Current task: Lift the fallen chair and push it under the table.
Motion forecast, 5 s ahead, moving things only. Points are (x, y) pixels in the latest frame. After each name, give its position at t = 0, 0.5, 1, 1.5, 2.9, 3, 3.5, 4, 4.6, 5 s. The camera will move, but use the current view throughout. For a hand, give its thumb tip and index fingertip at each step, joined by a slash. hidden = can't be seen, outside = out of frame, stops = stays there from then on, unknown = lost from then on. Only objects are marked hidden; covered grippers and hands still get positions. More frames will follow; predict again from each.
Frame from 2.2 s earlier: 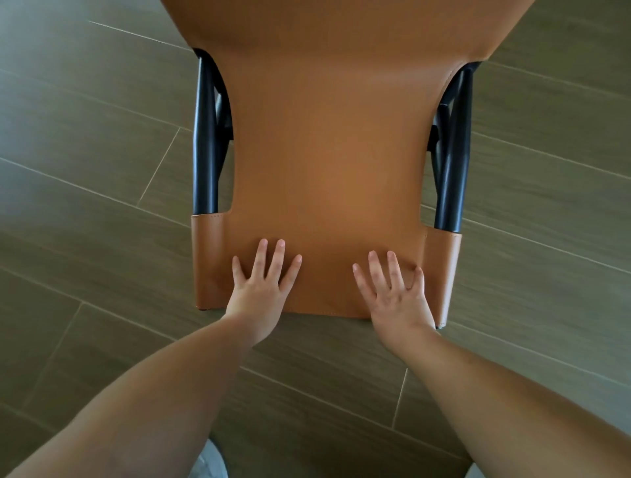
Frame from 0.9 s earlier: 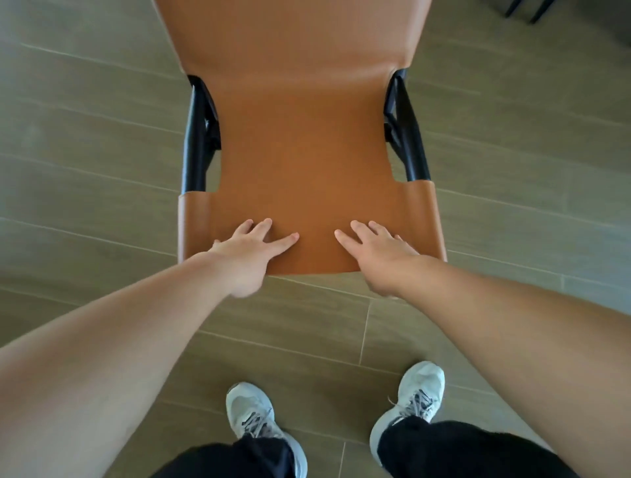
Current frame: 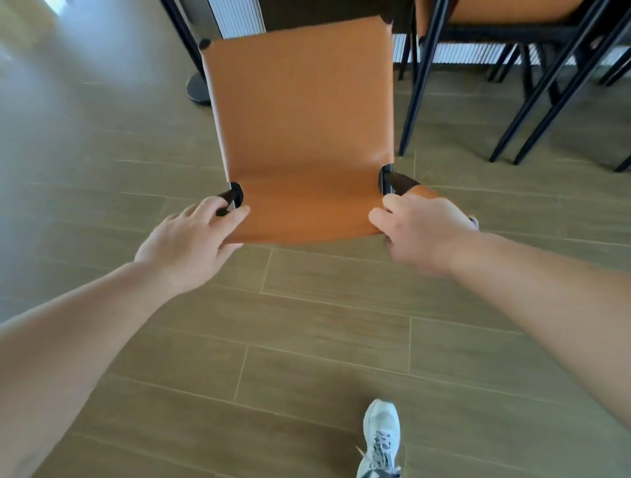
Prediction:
orange leather chair with black frame: (308, 168) (300, 97) (293, 56) (284, 15) outside outside outside outside outside outside
left hand: (232, 243)/(237, 207) (227, 155)/(230, 109) (229, 93)/(233, 52) (234, 37)/(242, 7) (259, 9)/outside (254, 3)/outside outside outside outside outside
right hand: (394, 232)/(391, 228) (369, 130)/(367, 120) (351, 80)/(343, 28) (333, 23)/outside (354, 1)/outside outside outside outside outside outside

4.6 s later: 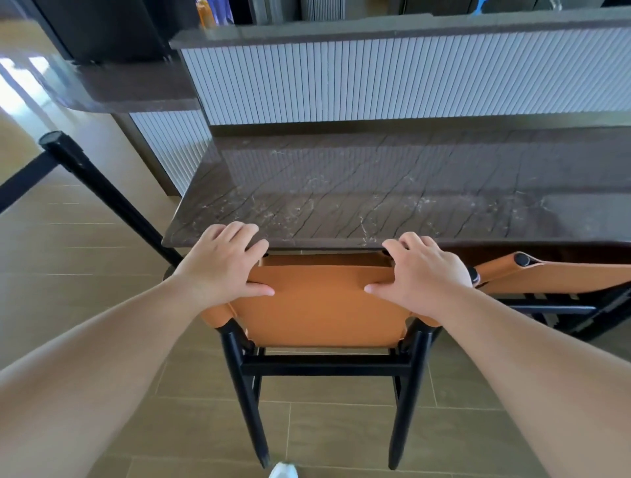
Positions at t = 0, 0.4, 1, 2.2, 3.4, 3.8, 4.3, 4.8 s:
orange leather chair with black frame: (320, 307) (312, 299) (304, 295) (344, 288) (313, 283) (322, 285) (320, 289) (320, 303)
left hand: (270, 291)/(251, 250) (255, 264)/(244, 220) (241, 244)/(243, 204) (312, 241)/(292, 210) (264, 228)/(249, 201) (276, 236)/(258, 204) (281, 240)/(259, 211) (285, 277)/(261, 253)
right hand: (365, 283)/(385, 245) (351, 274)/(373, 248) (320, 264)/(346, 248) (387, 233)/(400, 199) (339, 237)/(356, 217) (352, 242)/(368, 218) (356, 244)/(373, 220) (363, 275)/(380, 252)

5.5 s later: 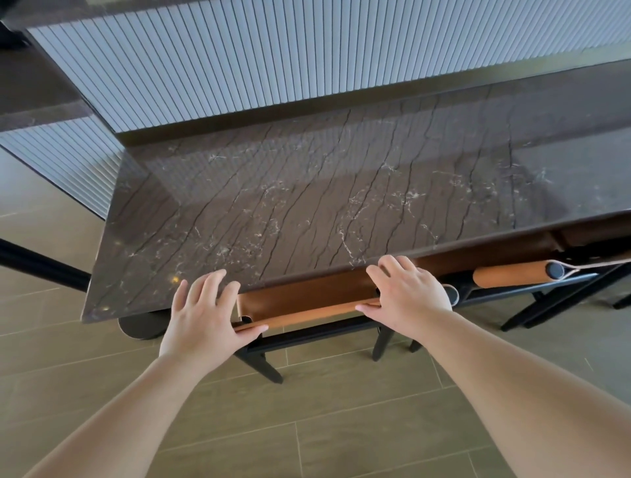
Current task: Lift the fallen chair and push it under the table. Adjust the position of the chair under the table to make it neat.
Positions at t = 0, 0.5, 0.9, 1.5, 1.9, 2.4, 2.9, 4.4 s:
orange leather chair with black frame: (308, 315) (312, 308) (320, 303) (276, 303) (276, 303) (276, 303) (276, 303) (289, 315)
orange leather chair with black frame: (562, 271) (562, 271) (562, 271) (562, 271) (562, 271) (562, 271) (562, 271) (575, 264)
left hand: (260, 331)/(229, 288) (260, 326)/(233, 289) (265, 329)/(258, 278) (318, 334)/(332, 318) (471, 345)/(483, 332) (582, 343)/(593, 325) (503, 271)/(494, 258) (450, 295)/(442, 288)
right hand: (357, 303)/(373, 275) (356, 300)/(374, 271) (359, 316)/(366, 267) (441, 340)/(431, 326) (628, 365)/(597, 350) outside outside (548, 278)/(537, 269)

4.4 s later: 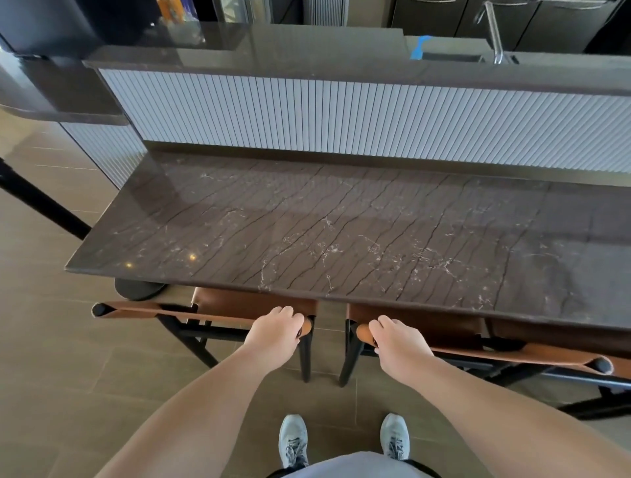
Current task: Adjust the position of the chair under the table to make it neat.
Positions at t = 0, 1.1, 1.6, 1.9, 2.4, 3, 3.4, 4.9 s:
orange leather chair with black frame: (222, 315) (223, 321) (223, 321) (203, 315) stops
orange leather chair with black frame: (468, 350) (452, 358) (457, 358) (463, 359) (426, 352) (449, 356) (447, 357) (484, 358)
left hand: (299, 334)/(296, 326) (301, 334)/(295, 325) (324, 341)/(322, 313) (358, 352)/(365, 318) (390, 359)/(395, 330) (377, 353)/(385, 346) (365, 346)/(378, 338) (491, 363)/(480, 338)
right hand: (380, 346)/(374, 336) (363, 344)/(356, 333) (355, 348)/(354, 327) (387, 357)/(388, 323) (518, 397)/(513, 371) (588, 400)/(558, 374) (585, 395)/(557, 376) (565, 369)/(551, 347)

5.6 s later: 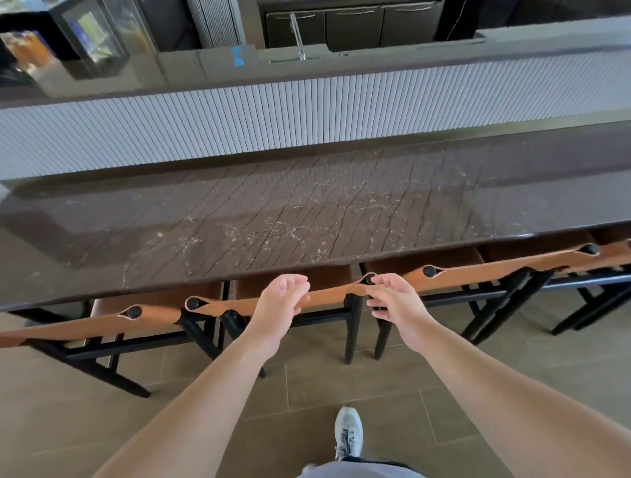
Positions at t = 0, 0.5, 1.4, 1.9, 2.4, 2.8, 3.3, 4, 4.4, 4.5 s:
left hand: (305, 283)/(309, 279) (282, 315)/(288, 311) (491, 259)/(489, 260) (480, 250)/(476, 248) (449, 257)/(442, 247) (449, 273)/(441, 262) (441, 270)/(440, 266) (433, 278)/(439, 270) stops
right hand: (368, 287)/(369, 280) (364, 308)/(363, 299) (566, 268)/(560, 262) (569, 265)/(564, 260) (560, 240)/(558, 233) (558, 255)/(547, 245) (582, 262)/(554, 250) (618, 271)/(579, 255) (602, 261)/(566, 251) (600, 261)/(563, 251)

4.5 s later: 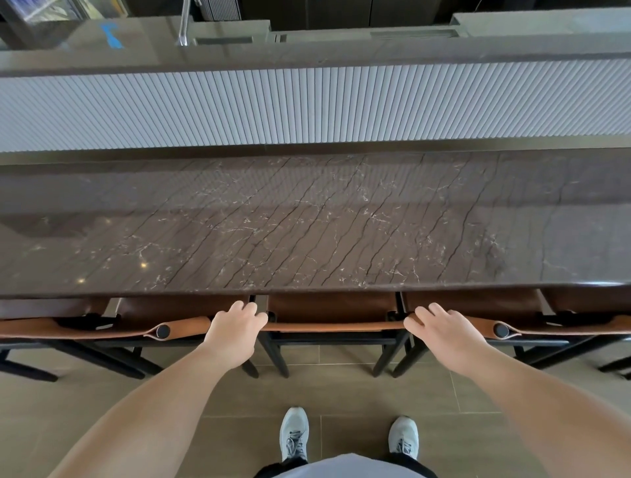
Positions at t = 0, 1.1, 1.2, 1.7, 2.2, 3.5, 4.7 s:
left hand: (239, 334)/(255, 322) (227, 339)/(240, 336) (228, 339)/(241, 336) (230, 336)/(243, 333) (290, 335)/(291, 321) (587, 403)/(585, 402) (551, 285)/(554, 286)
right hand: (449, 344)/(415, 322) (439, 341)/(409, 327) (438, 341)/(409, 328) (433, 345)/(406, 327) (400, 344)/(390, 328) outside outside

